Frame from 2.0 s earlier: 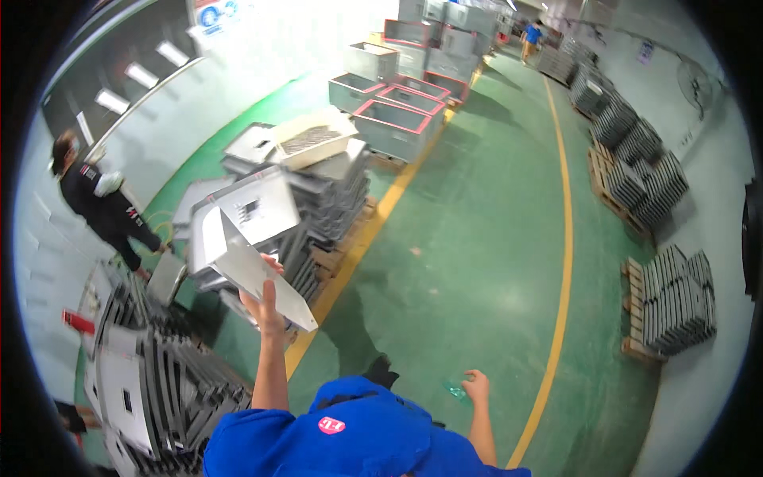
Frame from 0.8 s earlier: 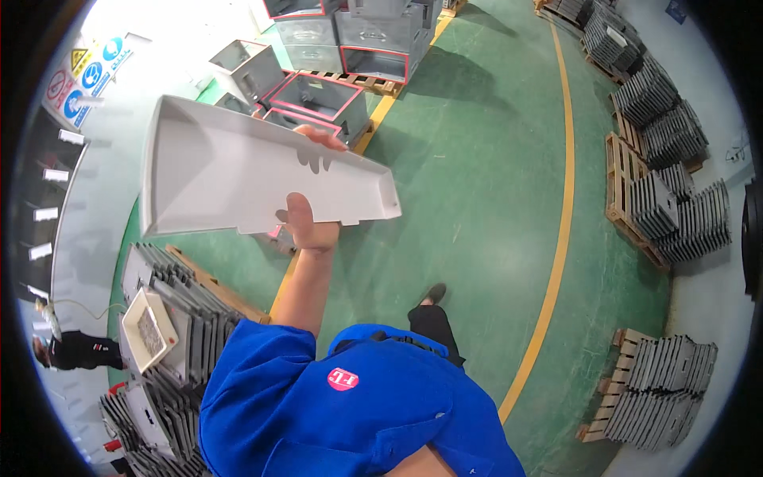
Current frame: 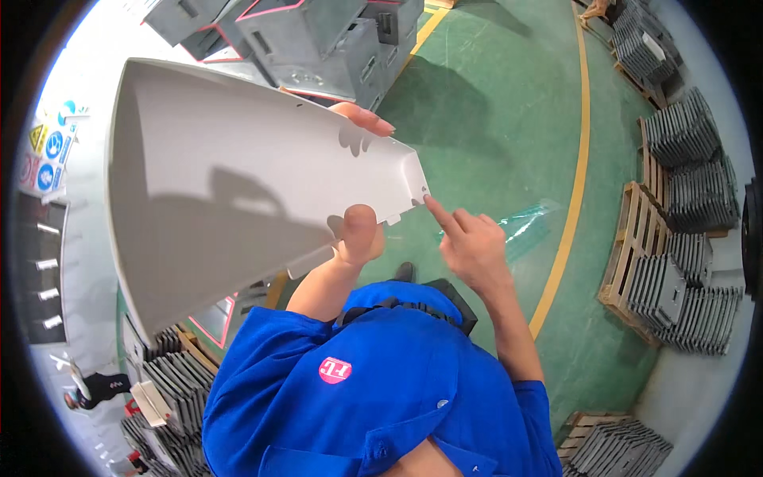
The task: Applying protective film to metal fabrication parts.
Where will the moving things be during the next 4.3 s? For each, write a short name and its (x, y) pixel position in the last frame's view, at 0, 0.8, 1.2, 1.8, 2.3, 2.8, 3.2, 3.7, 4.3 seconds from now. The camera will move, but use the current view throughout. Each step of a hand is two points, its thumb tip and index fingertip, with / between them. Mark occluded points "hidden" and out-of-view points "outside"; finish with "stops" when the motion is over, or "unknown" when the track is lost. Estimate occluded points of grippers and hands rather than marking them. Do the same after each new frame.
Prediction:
white tapered metal panel: (256, 185) outside outside outside outside outside outside outside outside
transparent green film sheet: (520, 231) (578, 28) (585, 11) outside outside outside outside outside outside
left hand: (358, 215)/(272, 99) outside outside outside outside outside outside outside outside
right hand: (451, 240)/(428, 198) (546, 31)/(537, 7) (557, 8)/outside outside outside outside outside outside outside

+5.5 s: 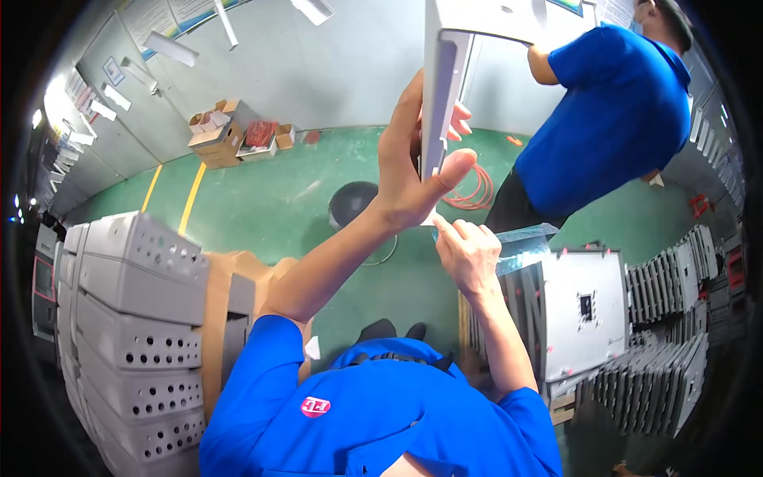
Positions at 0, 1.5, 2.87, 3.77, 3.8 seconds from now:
white tapered metal panel: (444, 95) outside outside outside outside
transparent green film sheet: (522, 248) (548, 90) (547, 99) (558, 125) (559, 126)
left hand: (479, 162)/(439, 67) (533, 13)/outside (537, 13)/outside (544, 42)/(539, 23) (543, 46)/(541, 30)
right hand: (444, 237)/(435, 217) (502, 74)/(497, 59) (503, 78)/(497, 59) (509, 103)/(510, 86) (509, 105)/(510, 87)

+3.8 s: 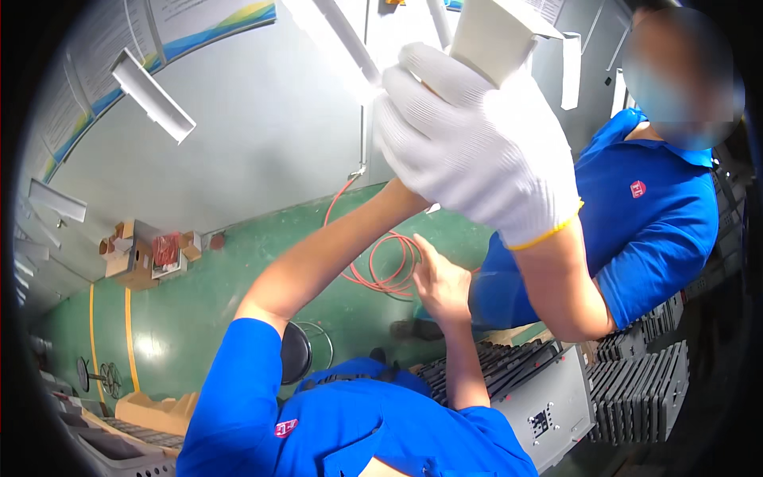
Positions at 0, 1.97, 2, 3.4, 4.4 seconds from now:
transparent green film sheet: (501, 298) (454, 383) (455, 383) (355, 375) (345, 351)
left hand: (476, 161)/(470, 122) (284, 422)/(275, 413) (285, 422)/(276, 413) (327, 362)/(341, 361) (319, 360)/(323, 331)
right hand: (419, 269)/(418, 237) (403, 400)/(403, 398) (403, 399)/(404, 397) (340, 363)/(336, 355) (371, 337)/(369, 353)

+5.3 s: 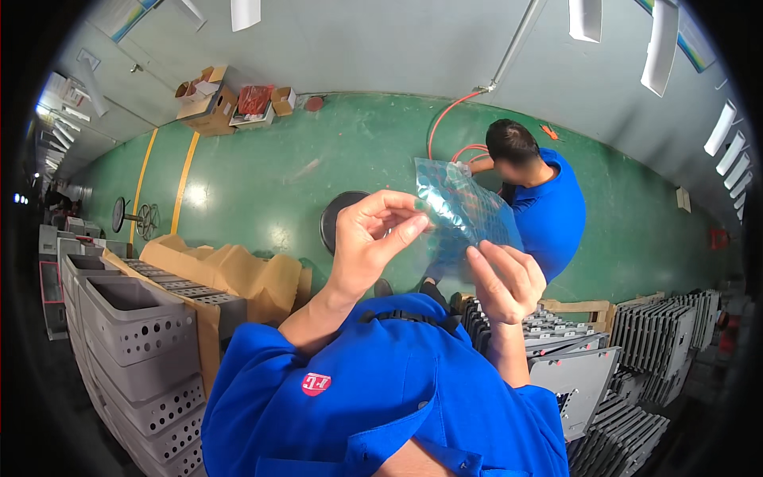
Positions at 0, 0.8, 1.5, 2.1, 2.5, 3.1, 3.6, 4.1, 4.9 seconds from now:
transparent green film sheet: (463, 221) (452, 277) (431, 278) (431, 284) (425, 282) (418, 281) (411, 277) (408, 256) (333, 276)
left hand: (418, 223)/(419, 208) (420, 251)/(428, 238) (430, 236)/(431, 233) (430, 236)/(430, 230) (429, 230)/(429, 226) (426, 225)/(426, 220) (421, 227)/(422, 224) (409, 235)/(410, 227) (347, 241)/(347, 232)
right hand: (471, 264)/(467, 250) (448, 249)/(456, 242) (445, 245)/(459, 255) (442, 238)/(456, 246) (438, 235)/(453, 244) (430, 233)/(444, 237) (428, 239)/(439, 240) (428, 239)/(428, 229) (463, 224)/(462, 217)

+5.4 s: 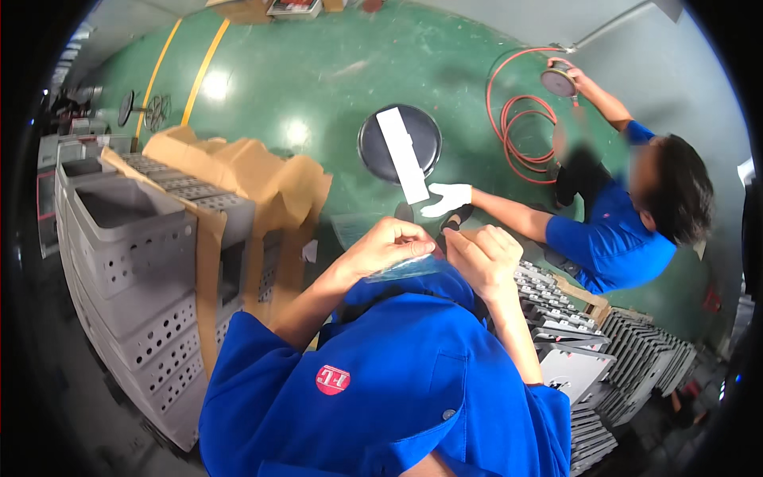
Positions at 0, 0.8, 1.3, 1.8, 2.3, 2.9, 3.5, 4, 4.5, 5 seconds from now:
white tapered metal panel: (402, 155) (402, 155) (402, 155) (411, 157) (398, 170) (326, 281) (301, 444) (244, 428) (234, 425) (249, 346)
transparent green film sheet: (393, 256) (372, 254) (390, 252) (431, 264) (424, 296) (462, 287) (431, 288) (402, 289) stops
left hand: (431, 250)/(430, 254) (404, 235)/(405, 237) (395, 233)/(393, 221) (404, 161)/(396, 170) (392, 170)/(390, 170) (295, 250)/(310, 223) (248, 464)/(286, 403) (224, 401)/(236, 349) (217, 367)/(205, 353) (249, 293)/(256, 286)
right hand: (454, 242)/(453, 233) (421, 235)/(421, 226) (412, 222)/(416, 220) (446, 263)/(450, 264) (452, 287)/(454, 289) (479, 272)/(482, 271) (437, 260)/(440, 256) (411, 268)/(414, 264) stops

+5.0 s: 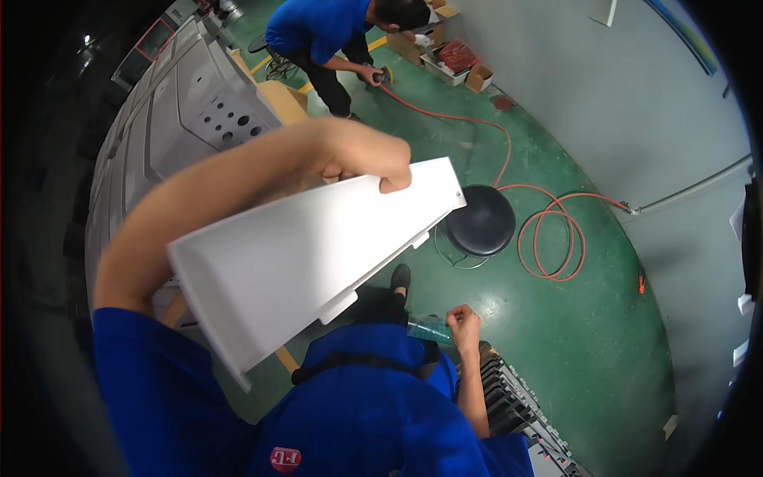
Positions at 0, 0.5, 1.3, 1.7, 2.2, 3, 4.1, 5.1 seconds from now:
white tapered metal panel: (316, 250) (370, 248) (392, 181) (423, 189) (468, 199) (447, 175) (462, 158) (433, 136)
transparent green film sheet: (430, 329) (446, 326) (452, 300) (516, 295) (535, 309) (498, 307) (494, 318) (487, 312)
left hand: (383, 193)/(379, 200) (376, 216)/(388, 214) (388, 208)/(402, 185) (416, 180)/(422, 181) (467, 182)/(473, 192) (440, 164)/(447, 174) (454, 169)/(454, 153) (429, 135)/(434, 127)
right hand: (449, 315)/(451, 314) (467, 316)/(468, 316) (472, 292)/(475, 293) (501, 299)/(506, 302) (512, 319)/(517, 322) (500, 307)/(500, 312) (506, 307)/(506, 312) (498, 306)/(497, 310)

